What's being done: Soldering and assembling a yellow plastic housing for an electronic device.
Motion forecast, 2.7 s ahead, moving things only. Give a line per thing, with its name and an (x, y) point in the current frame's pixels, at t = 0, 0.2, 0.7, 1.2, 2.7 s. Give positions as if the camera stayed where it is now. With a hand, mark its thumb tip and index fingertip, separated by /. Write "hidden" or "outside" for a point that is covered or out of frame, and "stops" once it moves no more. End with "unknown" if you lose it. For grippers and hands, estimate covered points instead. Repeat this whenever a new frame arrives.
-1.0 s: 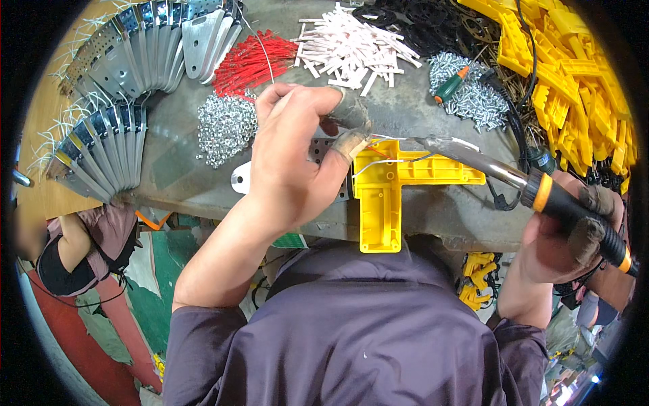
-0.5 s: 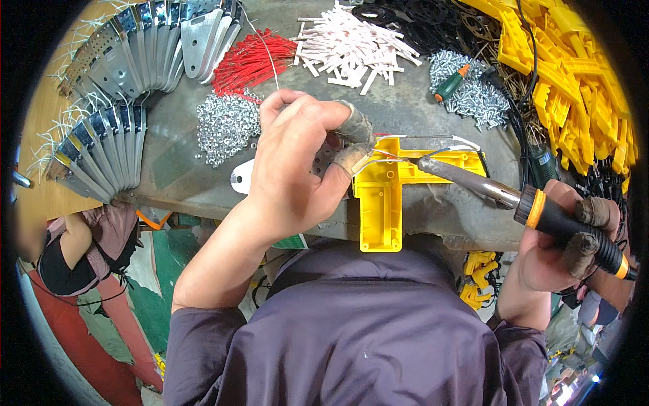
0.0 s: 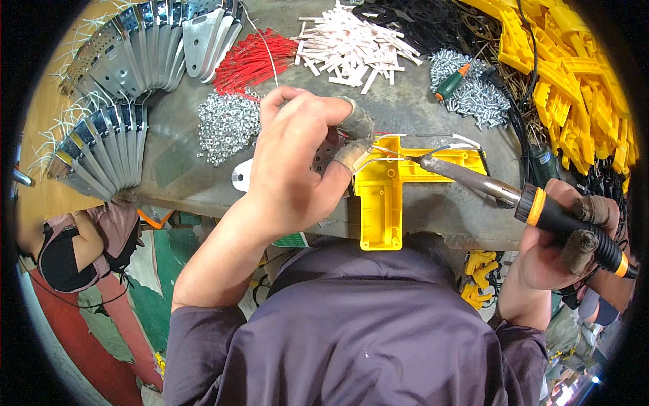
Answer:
soldering iron with black and orange handle: (531, 205) (527, 204) (571, 151) outside hidden
left hand: (348, 146)/(351, 127) (347, 122)/(347, 97) (397, 170)/(405, 147) (423, 122)/(413, 75) (417, 175)/(436, 149)
right hand: (585, 243)/(589, 209) (581, 243)/(583, 214) (613, 172)/(614, 148) outside (461, 170)/(455, 155)

